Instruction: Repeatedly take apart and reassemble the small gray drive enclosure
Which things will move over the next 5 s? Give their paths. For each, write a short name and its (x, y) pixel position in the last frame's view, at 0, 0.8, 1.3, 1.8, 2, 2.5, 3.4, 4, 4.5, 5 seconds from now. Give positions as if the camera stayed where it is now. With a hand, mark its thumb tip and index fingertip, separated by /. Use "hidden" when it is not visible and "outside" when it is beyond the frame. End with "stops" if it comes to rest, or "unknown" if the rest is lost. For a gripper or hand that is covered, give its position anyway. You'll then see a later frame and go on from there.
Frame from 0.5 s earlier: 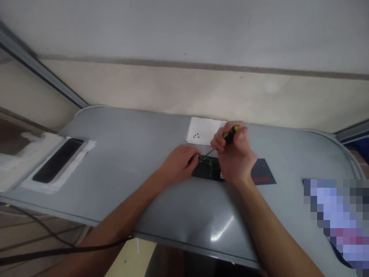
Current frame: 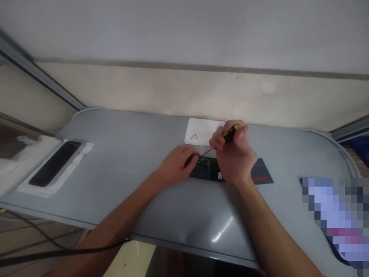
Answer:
black and yellow screwdriver: (224, 138) (265, 129) (313, 132) (255, 162) (240, 154) (236, 153) (236, 147) (239, 147) (240, 154) (245, 154)
green circuit board: (208, 168) (208, 166) (210, 168) (214, 165) (215, 195) (217, 190) stops
dark gray enclosure base tray: (205, 170) (205, 170) (205, 170) (205, 170) (205, 170) (202, 164) (195, 158) (201, 162) (200, 162) (196, 158)
gray enclosure lid with red lettering: (260, 172) (260, 172) (260, 172) (244, 170) (232, 166) (228, 166) (228, 161) (230, 163) stops
left hand: (197, 157)/(200, 158) (210, 137)/(210, 139) (220, 179)/(223, 158) (219, 179)/(225, 160) (225, 209)/(233, 190) (186, 172)/(192, 160) (182, 169)/(184, 150) (181, 171)/(189, 157) (179, 175)/(191, 165) (177, 174)/(190, 161)
right hand: (244, 120)/(228, 133) (301, 112)/(273, 123) (299, 122)/(288, 125) (242, 163)/(245, 156) (229, 159)/(232, 151) (226, 156)/(227, 151) (234, 148)/(228, 144) (233, 147)/(230, 144) (232, 150)/(230, 151) (234, 150)/(234, 152)

